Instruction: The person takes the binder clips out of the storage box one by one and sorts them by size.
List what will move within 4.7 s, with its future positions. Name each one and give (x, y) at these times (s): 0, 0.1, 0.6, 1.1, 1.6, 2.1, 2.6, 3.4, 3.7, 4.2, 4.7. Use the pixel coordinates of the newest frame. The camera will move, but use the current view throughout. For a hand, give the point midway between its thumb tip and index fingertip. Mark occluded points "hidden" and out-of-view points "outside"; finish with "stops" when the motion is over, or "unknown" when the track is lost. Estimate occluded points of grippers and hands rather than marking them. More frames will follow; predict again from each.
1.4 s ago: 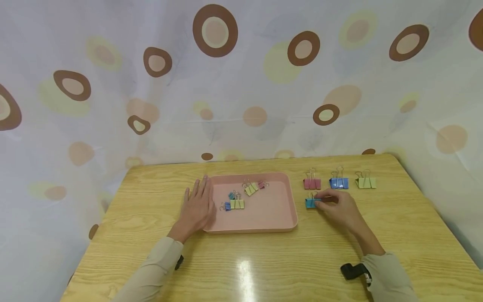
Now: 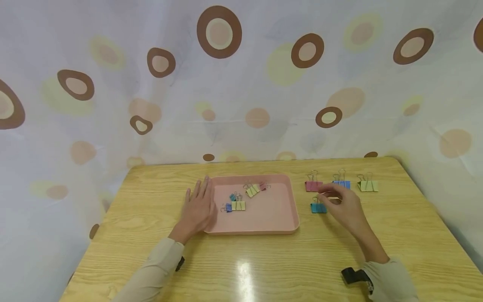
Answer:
medium yellow binder clip: (239, 206) (239, 206) (239, 206) (239, 206) (239, 206) (239, 205) (242, 206) (253, 204) (263, 206) (283, 207) (310, 204)
right hand: (319, 191) (314, 193) (290, 200) (265, 203) (251, 202) (246, 204) (250, 204) (260, 201) (270, 202) (288, 204) (314, 200)

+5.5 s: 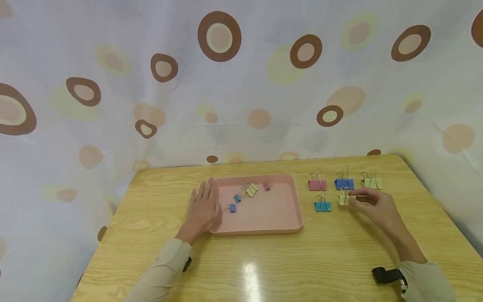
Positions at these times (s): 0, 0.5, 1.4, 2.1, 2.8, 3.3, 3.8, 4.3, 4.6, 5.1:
medium yellow binder clip: (346, 200) (351, 205) stops
right hand: (351, 196) (355, 200) (358, 194) (326, 194) (285, 195) (262, 188) (255, 186) (253, 190) (253, 195) (254, 198)

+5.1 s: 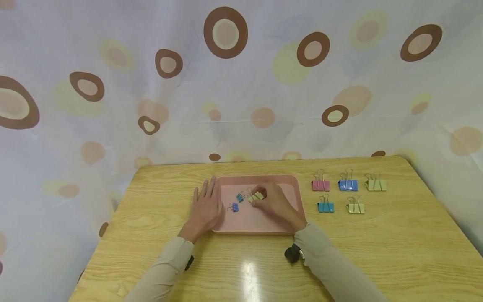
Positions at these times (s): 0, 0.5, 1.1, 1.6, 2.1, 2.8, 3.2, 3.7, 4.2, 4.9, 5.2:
medium yellow binder clip: (257, 197) (260, 199) (275, 205) (294, 209) (319, 208) (349, 201) (368, 200) (383, 205) (385, 209) stops
right hand: (256, 197) (261, 196) (276, 203) (295, 206) (321, 205) (352, 197) (369, 196) (384, 201) (384, 203) (387, 204) (391, 198)

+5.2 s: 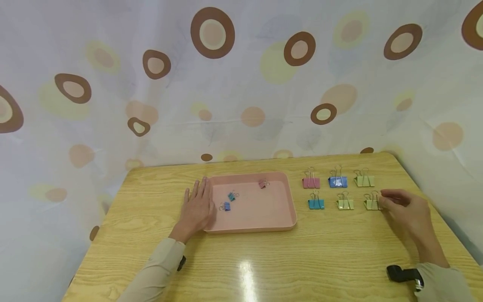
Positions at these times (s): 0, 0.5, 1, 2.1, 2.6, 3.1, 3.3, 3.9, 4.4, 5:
small pink binder clip: (262, 185) (262, 185) (262, 185) (262, 185) (262, 185) (261, 186) (260, 189) (259, 192) (262, 192) (272, 201)
right hand: (379, 194) (363, 193) (337, 195) (275, 187) (269, 183) (265, 185) (264, 187) (262, 189) (266, 189) (275, 194)

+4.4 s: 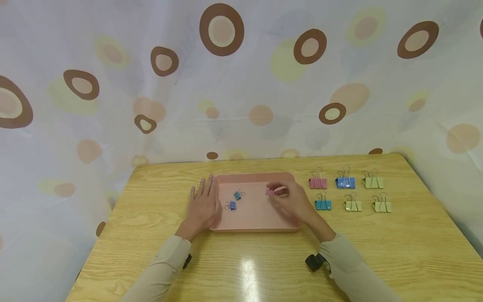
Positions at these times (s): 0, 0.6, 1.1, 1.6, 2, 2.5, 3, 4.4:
small pink binder clip: (269, 192) (279, 201) (293, 205) (302, 212) (311, 217) (321, 223) (328, 226) hidden
right hand: (273, 189) (281, 194) (295, 200) (305, 205) (314, 213) (325, 217) (331, 220) (310, 208)

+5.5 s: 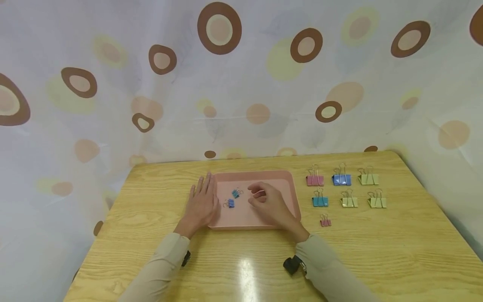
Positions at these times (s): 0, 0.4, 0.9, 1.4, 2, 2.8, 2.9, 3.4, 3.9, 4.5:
small teal binder clip: (235, 194) (235, 194) (235, 194) (234, 195) (238, 196) (251, 199) (253, 201) (264, 205) (278, 208) (305, 211)
right hand: (254, 192) (247, 190) (241, 191) (240, 193) (243, 195) (257, 197) (259, 197) (271, 202) (284, 206) (311, 208)

